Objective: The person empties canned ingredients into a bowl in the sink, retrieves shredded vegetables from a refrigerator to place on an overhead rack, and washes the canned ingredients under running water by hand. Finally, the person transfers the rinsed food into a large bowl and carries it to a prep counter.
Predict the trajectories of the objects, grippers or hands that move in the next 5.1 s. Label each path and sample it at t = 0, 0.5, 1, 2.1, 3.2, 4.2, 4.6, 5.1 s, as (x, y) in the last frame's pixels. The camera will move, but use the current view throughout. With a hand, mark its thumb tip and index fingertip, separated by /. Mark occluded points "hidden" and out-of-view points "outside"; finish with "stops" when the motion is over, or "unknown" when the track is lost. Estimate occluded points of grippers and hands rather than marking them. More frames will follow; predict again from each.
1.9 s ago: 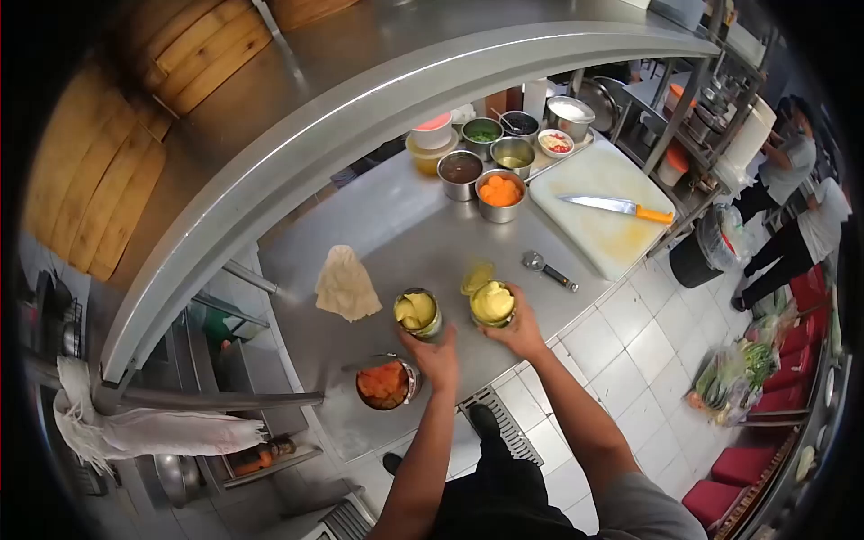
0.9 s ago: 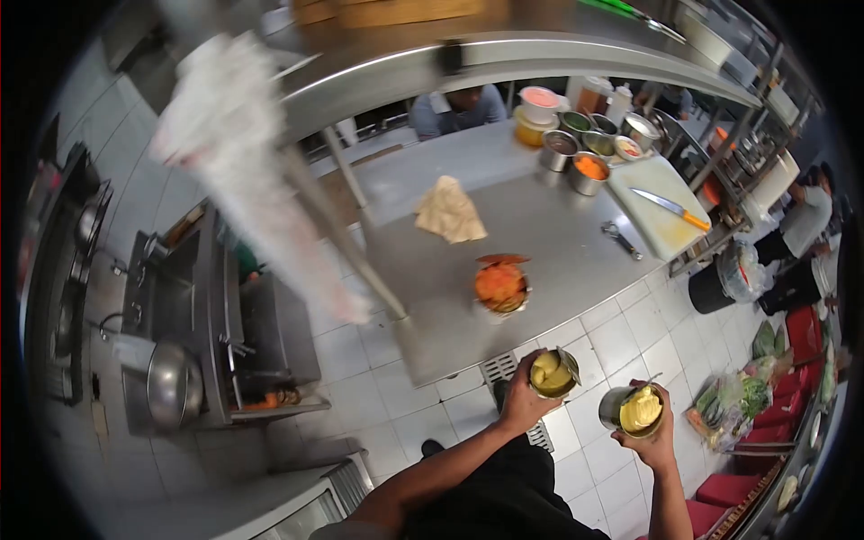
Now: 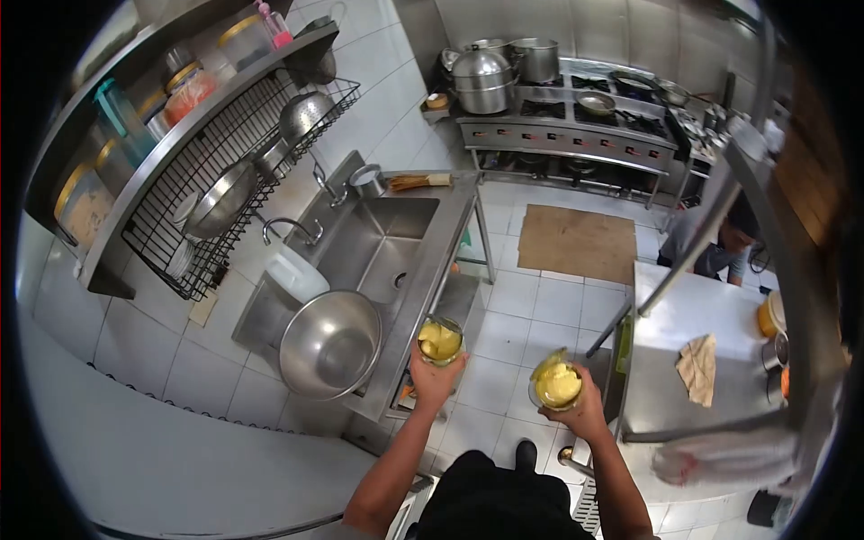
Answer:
green-labelled tin can: (555, 386) (458, 247) (434, 185) (438, 177) (438, 179) (437, 180) (403, 215) (402, 264)
green-labelled tin can: (440, 342) (382, 264) (403, 219) (412, 184) stops
small steel colander: (306, 116) (306, 116) (306, 116) (306, 116) (309, 91) (382, 261) (410, 281) (392, 281)
left hand: (464, 357)/(437, 340) (406, 269)/(386, 264) (419, 224)/(400, 221) (408, 172)/(397, 172) (297, 96)/(308, 70) (381, 273)/(378, 279) (414, 297)/(414, 303) (415, 280)/(404, 282)
right hand: (541, 414)/(567, 367) (453, 270)/(463, 233) (433, 200)/(437, 176) (440, 191)/(443, 167) (461, 182)/(457, 169) (441, 192)/(434, 172) (413, 222)/(398, 212) (412, 257)/(396, 260)

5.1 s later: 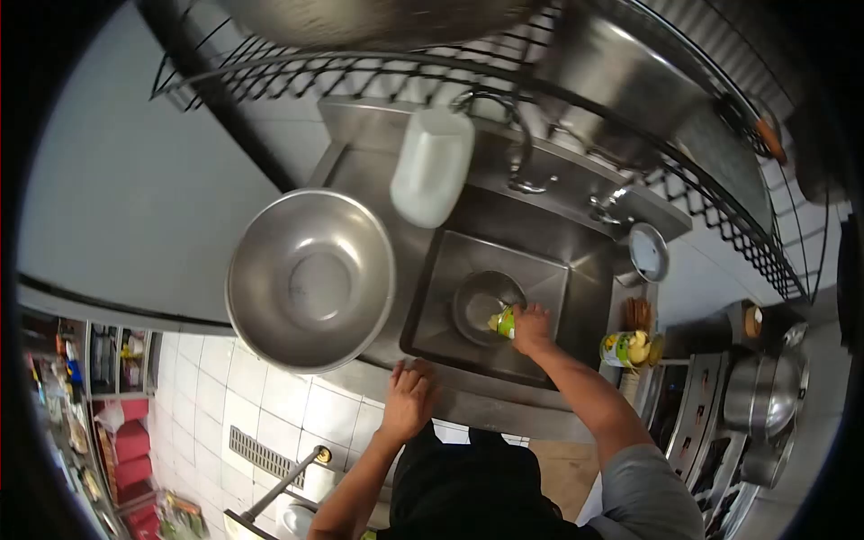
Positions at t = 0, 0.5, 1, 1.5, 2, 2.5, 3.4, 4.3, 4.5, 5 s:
green-labelled tin can: (508, 323) (515, 311) (693, 354) (714, 352) (723, 388) (731, 385) hidden hidden hidden hidden
green-labelled tin can: (628, 350) (628, 350) (628, 350) (628, 350) (628, 350) (629, 349) (630, 349) (505, 300) (506, 301) (530, 320)
left hand: (436, 391)/(434, 374) (433, 396)/(429, 378) (536, 398)/(541, 360) (620, 371)/(617, 324) (756, 359)/(748, 326) (731, 390)/(753, 346) (629, 370)/(631, 330) (443, 395)/(436, 381) (445, 398)/(437, 381) (497, 348)/(481, 299)
right hand: (518, 336)/(516, 310) (529, 323)/(528, 294) (666, 363)/(693, 331) (700, 350)/(715, 335) (697, 405)/(721, 368) (704, 390)/(726, 366) (617, 373)/(646, 345) (514, 327)/(514, 285) (514, 326)/(513, 284) (525, 350)/(537, 295)

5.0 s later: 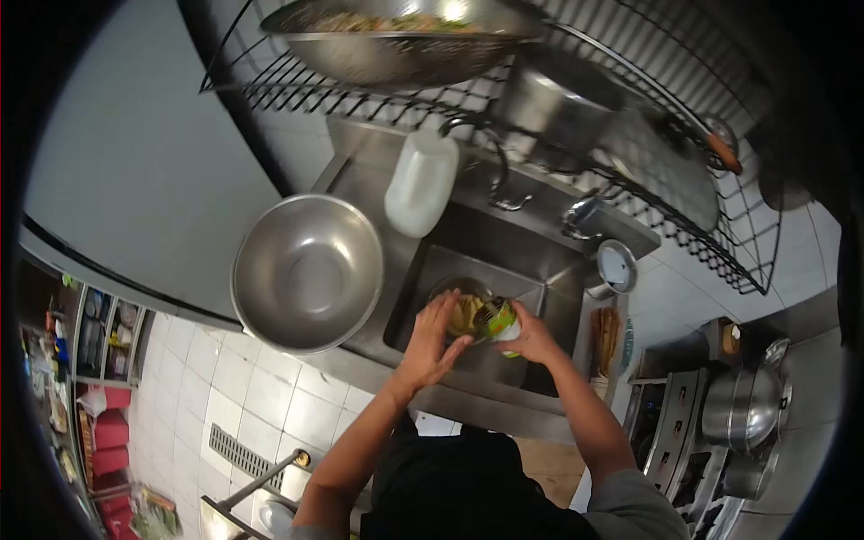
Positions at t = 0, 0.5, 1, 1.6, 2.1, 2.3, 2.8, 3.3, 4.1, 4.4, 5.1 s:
green-labelled tin can: (502, 323) (567, 341) (635, 337) hidden hidden hidden hidden hidden hidden hidden hidden
large red and white tin can: hidden hidden hidden outside outside outside outside (465, 490) (476, 314) stops
left hand: (468, 336)/(455, 292) (603, 371)/(588, 320) (485, 417)/(485, 399) outside outside outside outside (452, 472)/(431, 443) (476, 313)/(488, 315) (474, 313)/(488, 321) (468, 312)/(484, 312)
right hand: (496, 348)/(509, 300) (566, 370)/(584, 320) (651, 359)/(653, 347) (411, 516)/(392, 510) (449, 504)/(436, 490) (467, 487)/(456, 474) (400, 512)/(375, 496) (471, 498)/(455, 425) (476, 314)/(495, 309) (483, 311)/(499, 313) (474, 311)/(492, 301)

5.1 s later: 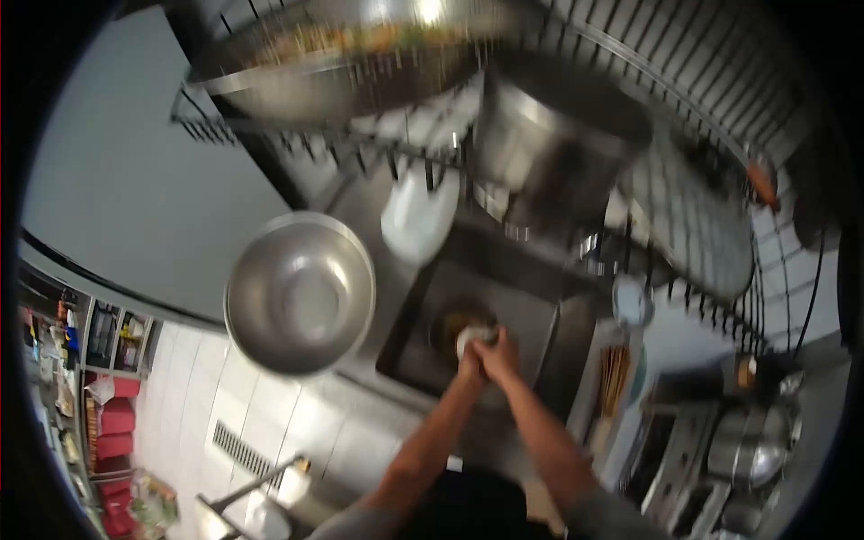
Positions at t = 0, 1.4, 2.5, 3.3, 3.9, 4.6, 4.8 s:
large red and white tin can: (478, 344) (519, 337) (530, 326) (513, 356) (682, 396) (700, 407) (718, 411)
small steel colander: (460, 331) (460, 331) (460, 331) (460, 331) (467, 330) (597, 356) (597, 356)
left hand: (470, 337)/(488, 338) (494, 369)/(504, 360) (515, 337)/(511, 310) (430, 330)/(434, 325) (445, 327)/(439, 323) (650, 392)/(665, 361) (652, 409)/(672, 371)
right hand: (474, 340)/(495, 329) (514, 337)/(534, 315) (502, 348)/(532, 302) (501, 351)/(501, 347) (650, 418)/(670, 375) (658, 424)/(666, 385) (640, 428)/(656, 379)

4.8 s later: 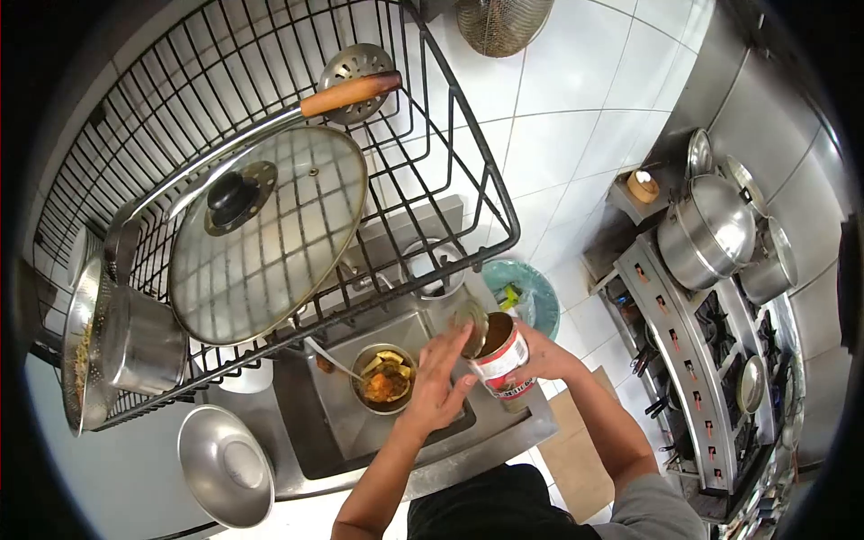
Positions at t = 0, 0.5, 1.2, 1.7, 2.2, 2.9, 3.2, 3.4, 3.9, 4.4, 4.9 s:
large red and white tin can: (501, 356) (527, 321) hidden hidden hidden hidden hidden hidden hidden hidden hidden
small steel colander: (385, 378) (385, 378) (390, 377) (395, 379) (373, 386) (349, 420) (366, 405) (341, 430) (337, 430) (337, 430) hidden
left hand: (477, 376)/(466, 327) (383, 370)/(384, 357) (338, 366)/(330, 368) (352, 378)/(340, 377) (353, 359)/(352, 357) (254, 523)/(252, 513) outside outside unknown
right hand: (510, 383)/(496, 322) (529, 356)/(532, 290) (528, 396)/(532, 373) (491, 445)/(485, 428) (383, 376)/(376, 378) (317, 334)/(319, 337) (377, 367)/(383, 358) (362, 416)/(363, 415) (194, 455)/(192, 455) outside (172, 531)/(164, 515)

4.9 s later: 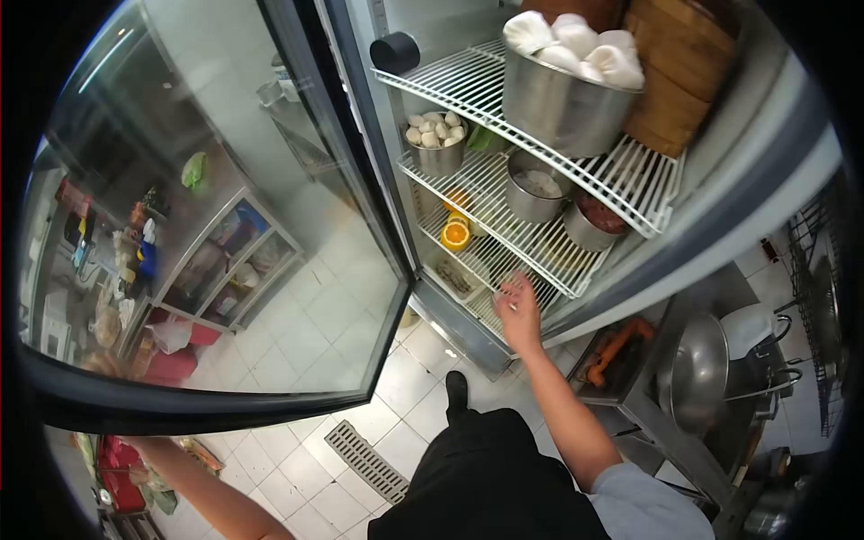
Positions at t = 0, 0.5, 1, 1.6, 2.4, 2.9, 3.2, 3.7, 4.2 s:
glass refrigerator door: (209, 229) (322, 147) stops
container with yellow lid: hidden hidden hidden (479, 340) (474, 391) (470, 390) (479, 376) (485, 396) (478, 415)
left hand: (96, 388)/(101, 363) (267, 394)/(272, 393) (458, 256)/(459, 260) unknown
right hand: (493, 303)/(510, 277) (538, 265)/(547, 264) (553, 247)/(569, 242) (455, 369)/(486, 359) (445, 419)/(478, 412) (443, 418)/(478, 408) (453, 407)/(487, 396) (455, 424)/(492, 416) (445, 440)/(482, 437)

